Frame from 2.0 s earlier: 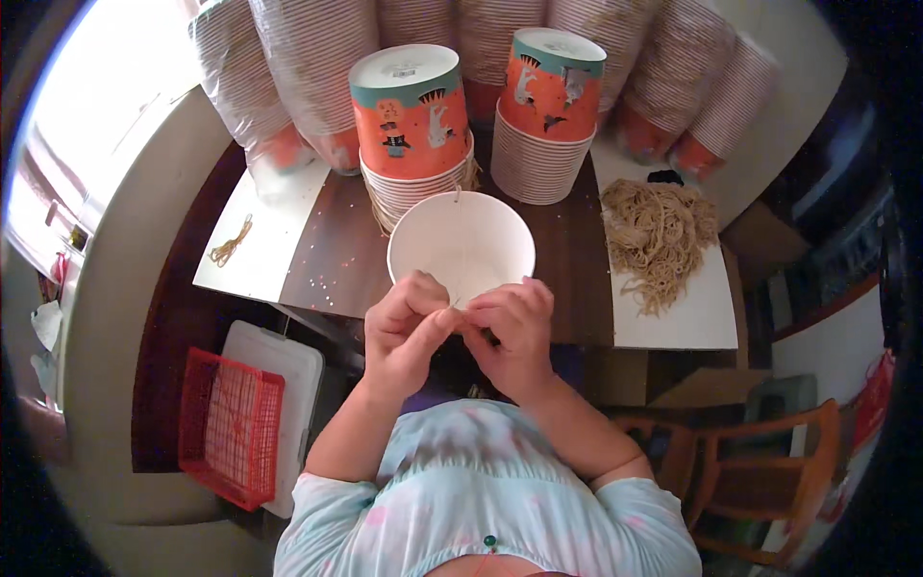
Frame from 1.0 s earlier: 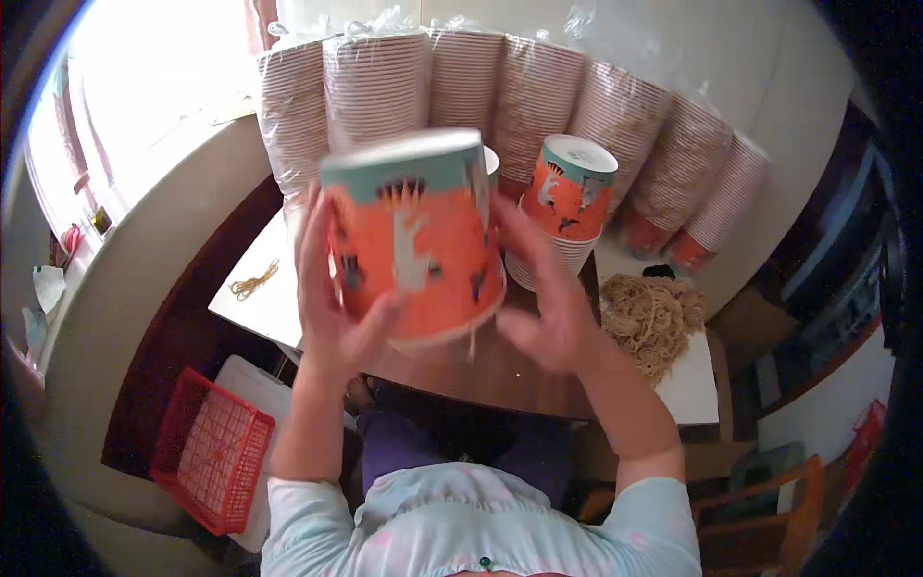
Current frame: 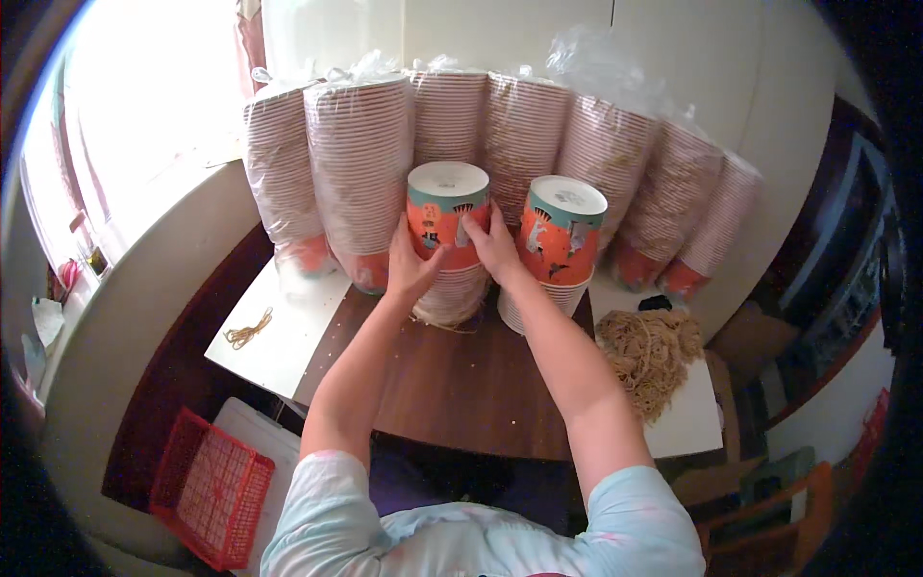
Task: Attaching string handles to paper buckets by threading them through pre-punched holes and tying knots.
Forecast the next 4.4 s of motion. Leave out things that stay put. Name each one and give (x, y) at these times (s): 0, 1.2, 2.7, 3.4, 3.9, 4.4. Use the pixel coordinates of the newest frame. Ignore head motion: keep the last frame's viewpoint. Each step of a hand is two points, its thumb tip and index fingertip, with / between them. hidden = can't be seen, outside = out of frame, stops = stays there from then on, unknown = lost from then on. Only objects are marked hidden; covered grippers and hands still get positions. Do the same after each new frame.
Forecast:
orange printed paper bucket: (448, 213) (407, 254) stops
orange printed paper bucket: (562, 229) (567, 198) (595, 329) (506, 388) (517, 389) (517, 389)
stack of paper buckets with string handles: (450, 291) (409, 337) (427, 331) stops
piece of tan string: hidden hidden hidden (659, 366) (654, 318) (689, 283)
left hand: (448, 248)/(407, 210) (451, 323)/(455, 297) (591, 223)/(560, 165) (462, 359)/(472, 345) (470, 361)/(468, 333) (488, 349)/(490, 326)
right hand: (467, 214)/(482, 197) (575, 184)/(586, 162) (627, 379)/(613, 364) (648, 364)/(651, 360) (651, 324)/(654, 315) (706, 251)/(704, 253)

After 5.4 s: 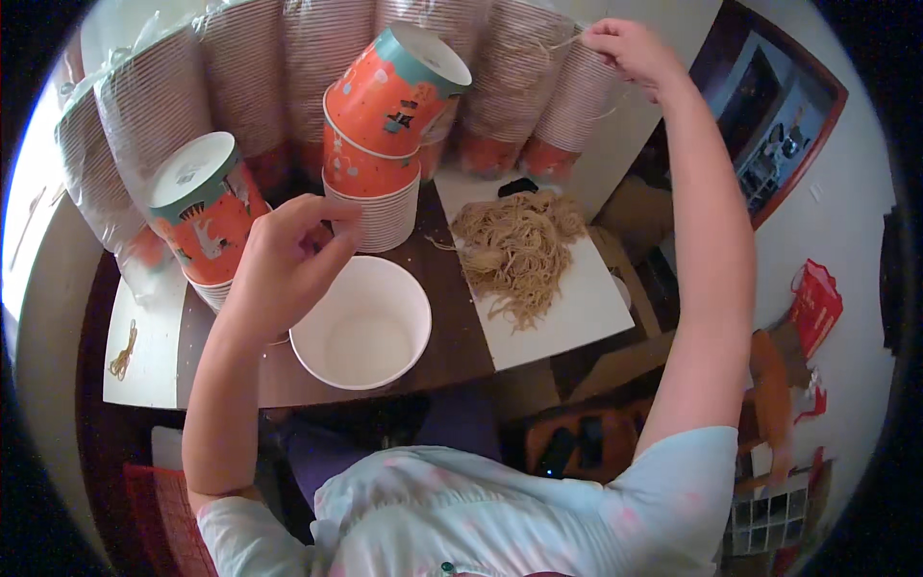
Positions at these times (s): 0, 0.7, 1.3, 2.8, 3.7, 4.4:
orange printed paper bucket: (361, 323) (361, 323) (361, 323) (344, 332) (356, 341) (362, 332)
piece of tan string: (580, 39) (419, 362) (375, 401) (401, 292) (446, 369) (401, 295)
left hand: (352, 240)/(349, 220) (380, 397)/(396, 423) (357, 382)/(399, 406) (281, 315)/(287, 296) (289, 343)/(295, 316) (281, 291)/(294, 284)
right hand: (580, 37)/(579, 42) (507, 302)/(507, 287) (394, 401)/(384, 386) (388, 295)/(393, 291) (417, 327)/(423, 324) (405, 295)/(408, 291)

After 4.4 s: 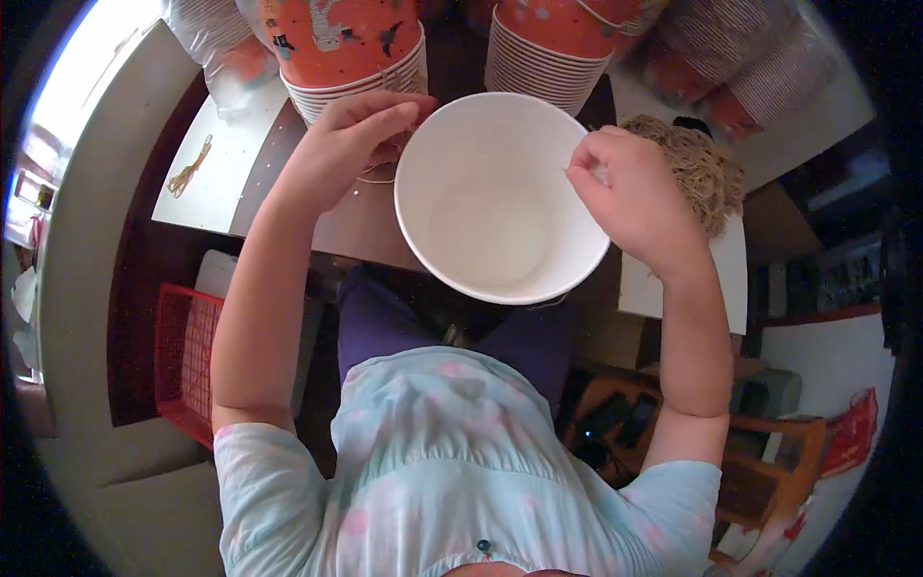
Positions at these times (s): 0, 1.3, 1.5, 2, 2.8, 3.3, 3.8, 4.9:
orange printed paper bucket: (502, 198) (545, 191) (551, 193) (535, 243) (520, 234) (524, 239) (519, 234) (537, 218)
piece of tan string: (571, 172) (648, 149) (656, 188) (597, 181) (564, 154) (555, 151) (534, 141) (608, 195)
left hand: (415, 109)/(433, 109) (457, 140)/(477, 114) (452, 155)/(465, 119) (476, 170)/(495, 143) (457, 159)/(468, 156) (462, 162)/(463, 161) (469, 178)/(454, 159) (442, 180)/(456, 179)
right hand: (577, 173)/(580, 170) (647, 156)/(651, 156) (655, 195)/(660, 193) (607, 180)/(612, 174) (576, 151)/(578, 147) (565, 153)/(568, 148) (546, 144)/(548, 135) (475, 178)/(474, 179)

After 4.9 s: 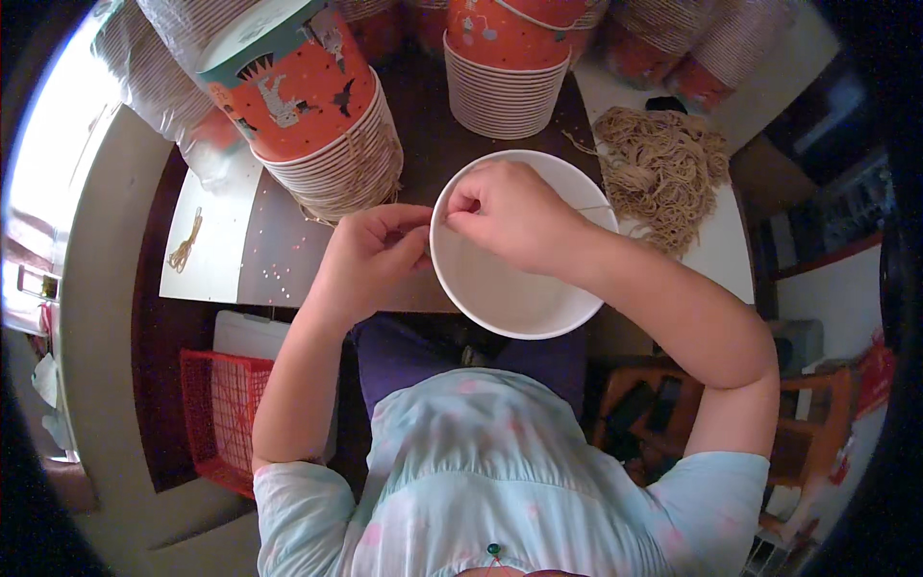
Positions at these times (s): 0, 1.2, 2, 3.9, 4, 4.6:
orange printed paper bucket: (522, 248) (499, 186) (497, 198) (401, 211) (401, 211) (394, 216)
piece of tan string: (588, 209) (468, 276) (481, 278) (408, 301) (407, 301) (401, 305)
left hand: (426, 227)/(439, 222) (451, 304)/(458, 304) (470, 320)/(474, 281) (401, 313)/(410, 312) (401, 313)/(410, 313) (388, 317)/(400, 319)
right hand: (457, 220)/(457, 218) (472, 316)/(470, 302) (483, 305)/(479, 292) (431, 307)/(427, 297) (431, 306)/(427, 297) (416, 303)/(391, 300)

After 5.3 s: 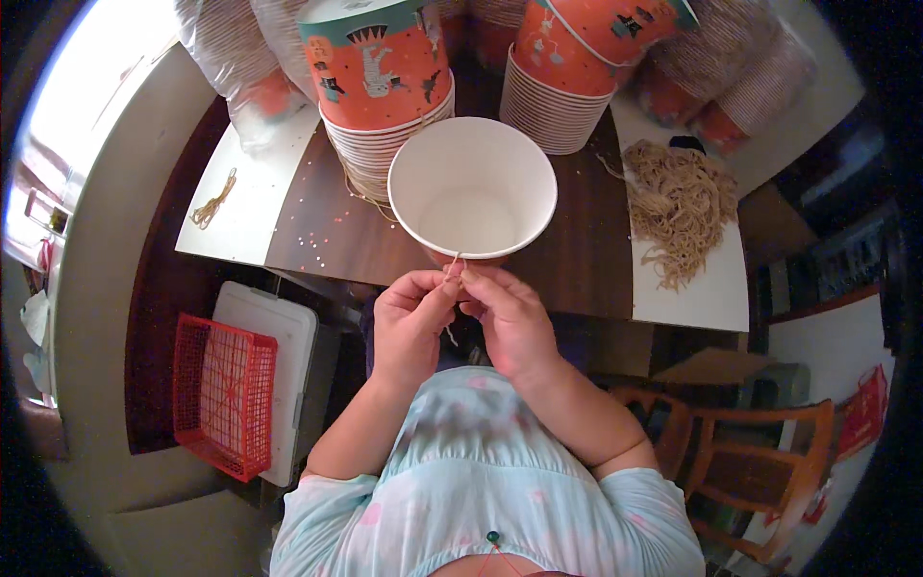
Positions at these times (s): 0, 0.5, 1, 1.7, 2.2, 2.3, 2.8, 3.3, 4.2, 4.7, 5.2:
orange printed paper bucket: (472, 190) (466, 193) (474, 189) (474, 192) (471, 187) (471, 187) (476, 207) (517, 221) (560, 202) stops
piece of tan string: (456, 270) (456, 276) (456, 275) (464, 277) (469, 271) (469, 271) (494, 338) (490, 302) (503, 252) (537, 228) (546, 231)
left hand: (448, 281)/(452, 283) (445, 284)/(451, 284) (448, 286)/(435, 260) (454, 291)/(453, 287) (444, 280)/(447, 279) (447, 286)/(453, 283) (474, 370)/(474, 373) (410, 349)/(420, 327) (497, 227)/(507, 240) (500, 217)/(511, 240) (529, 243)/(532, 215)
right hand: (476, 270)/(456, 266) (476, 271)/(459, 271) (475, 276)/(464, 269) (490, 271)/(474, 268) (499, 257)/(510, 253) (499, 263)/(512, 255) (491, 295)/(488, 282) (591, 271)/(589, 259) (592, 215)/(576, 159) (561, 194)/(553, 199) (535, 254)/(506, 187)

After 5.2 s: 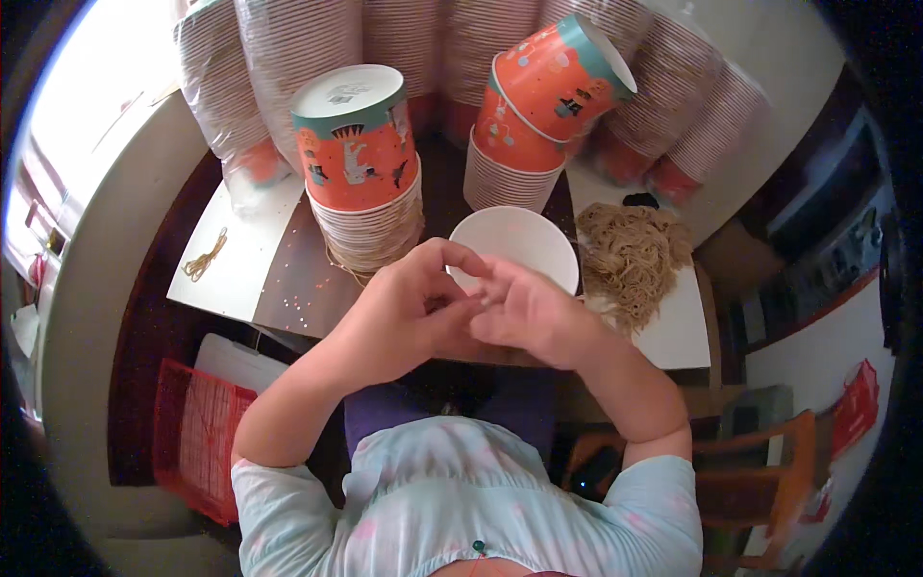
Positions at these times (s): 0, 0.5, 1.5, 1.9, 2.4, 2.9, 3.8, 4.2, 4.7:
orange printed paper bucket: (513, 252) (512, 274) (501, 307) (529, 310) (530, 310) (528, 310) (527, 310) (533, 309) (527, 285)
piece of tan string: (487, 300) (562, 300) (548, 351) (597, 342) (491, 278) (474, 281) (471, 283) (467, 285) (477, 342)
left hand: (474, 311)/(476, 288) (454, 239)/(455, 211) (462, 256)/(452, 251) (459, 272)/(464, 280) (456, 273)/(465, 277) (451, 292)/(461, 284) (453, 290)/(462, 284) (455, 296)/(456, 293) (453, 354)/(454, 359)
right hand: (476, 319)/(456, 265) (537, 222)/(541, 219) (534, 255)/(543, 257) (509, 272)/(514, 271) (490, 280)/(496, 287) (482, 277)/(488, 286) (481, 277)/(490, 290) (474, 287)/(481, 295) (529, 353)/(531, 328)

